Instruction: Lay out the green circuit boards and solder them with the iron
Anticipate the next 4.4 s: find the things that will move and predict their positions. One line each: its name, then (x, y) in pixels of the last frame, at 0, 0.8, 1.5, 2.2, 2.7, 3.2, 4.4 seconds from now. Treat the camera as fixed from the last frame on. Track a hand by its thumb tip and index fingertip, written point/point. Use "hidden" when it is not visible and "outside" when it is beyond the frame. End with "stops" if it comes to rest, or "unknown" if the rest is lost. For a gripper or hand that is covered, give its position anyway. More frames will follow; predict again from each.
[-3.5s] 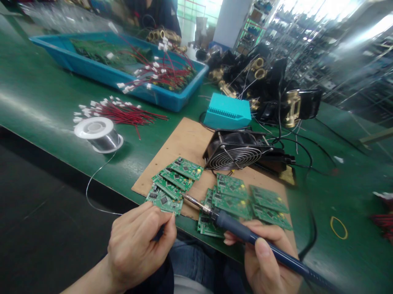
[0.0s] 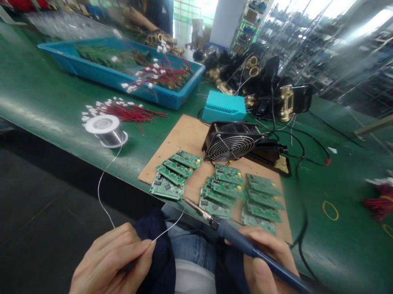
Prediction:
blue soldering iron: (249, 247) (247, 223) (247, 222) (247, 221) (247, 221) (245, 221) (237, 216)
silver solder wire: (112, 224) (118, 214) (119, 213) (120, 212) (120, 211) (121, 209) (123, 200)
left hand: (154, 235)/(156, 250) (160, 217)/(160, 229) (159, 214)/(161, 227) (158, 214)/(162, 226) (161, 216)/(160, 226) (157, 216)/(159, 227) (158, 209)/(157, 219)
right hand: (254, 251)/(248, 235) (250, 217)/(242, 214) (252, 217)/(243, 213) (250, 217)/(243, 211) (251, 216)/(244, 211) (254, 218)/(244, 212) (247, 216)/(238, 209)

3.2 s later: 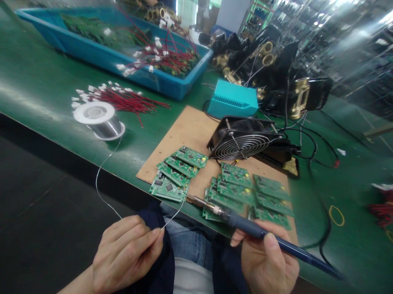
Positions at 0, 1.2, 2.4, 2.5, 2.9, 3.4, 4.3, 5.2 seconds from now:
blue soldering iron: (257, 233) (247, 226) (287, 241) (331, 256) (382, 265) (361, 227) (328, 212) (329, 212)
silver solder wire: (117, 213) (119, 201) hidden hidden hidden (253, 206) (254, 189) (251, 189)
left hand: (158, 220)/(159, 233) (158, 213)/(157, 224) unknown
right hand: (267, 229)/(257, 223) (259, 226)/(250, 219) (304, 244)/(290, 233) (343, 257)/(325, 246) outside/(383, 259) (386, 224)/(352, 220) (349, 209)/(330, 210) (350, 208)/(330, 211)

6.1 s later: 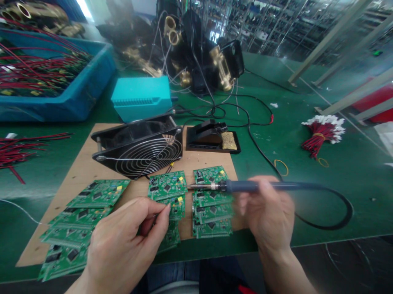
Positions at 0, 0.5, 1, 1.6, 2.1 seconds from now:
blue soldering iron: (249, 187) (248, 187) (255, 192) (251, 199) (250, 200)
silver solder wire: (171, 203) (171, 200) (159, 214) (163, 229) (165, 225)
left hand: (163, 204)/(161, 218) (165, 200)/(163, 214) (150, 222)/(151, 224) (153, 237)/(155, 241) (155, 232)/(156, 236)
right hand: (260, 177)/(251, 183) (258, 177)/(250, 183) (271, 181)/(261, 187) (265, 186)/(256, 195) (263, 186)/(255, 195)

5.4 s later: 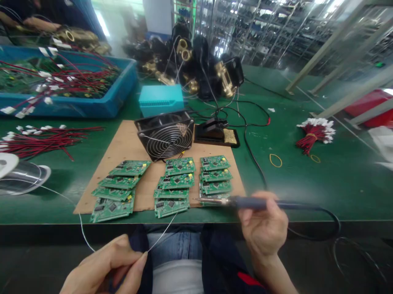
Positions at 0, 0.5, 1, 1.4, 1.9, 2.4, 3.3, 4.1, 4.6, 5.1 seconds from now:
blue soldering iron: (253, 203) (250, 198) (246, 195) (244, 193) (243, 192) (244, 193) (243, 193) (243, 191) (242, 192) (248, 199)
silver solder wire: hidden hidden hidden (161, 224) (163, 221) (164, 220) (165, 219) (165, 214) (166, 213) (160, 229)
right hand: (271, 195)/(255, 197) (266, 191)/(252, 191) (260, 188)/(247, 189) (258, 186)/(245, 187) (255, 186)/(243, 187) (259, 187)/(246, 187) (255, 185)/(244, 187) (255, 185)/(243, 186) (254, 184)/(242, 186) (267, 192)/(252, 193)

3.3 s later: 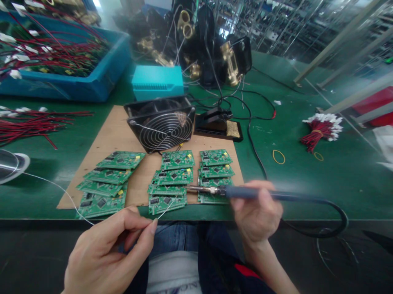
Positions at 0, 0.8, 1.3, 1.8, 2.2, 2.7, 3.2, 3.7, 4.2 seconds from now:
blue soldering iron: (247, 193) (246, 191) (245, 191) (252, 199) (246, 200) (244, 198) stops
silver solder wire: (159, 217) (160, 211) (161, 210) (154, 227) (160, 229) (165, 221) (167, 223) (167, 221) (168, 219)
left hand: (151, 222)/(147, 228) (151, 213)/(144, 221) (150, 213)/(144, 221) (145, 232)/(140, 238) (155, 230)/(154, 241) (161, 222)/(158, 236) (161, 223)/(160, 236) (162, 221)/(161, 232) (162, 220)/(161, 233)
right hand: (261, 185)/(247, 186) (261, 185)/(247, 185) (260, 184)/(245, 185) (274, 193)/(256, 193) (260, 192)/(246, 193) (257, 189)/(244, 193) (261, 188)/(246, 191) (257, 188)/(243, 191) (257, 187)/(243, 191)

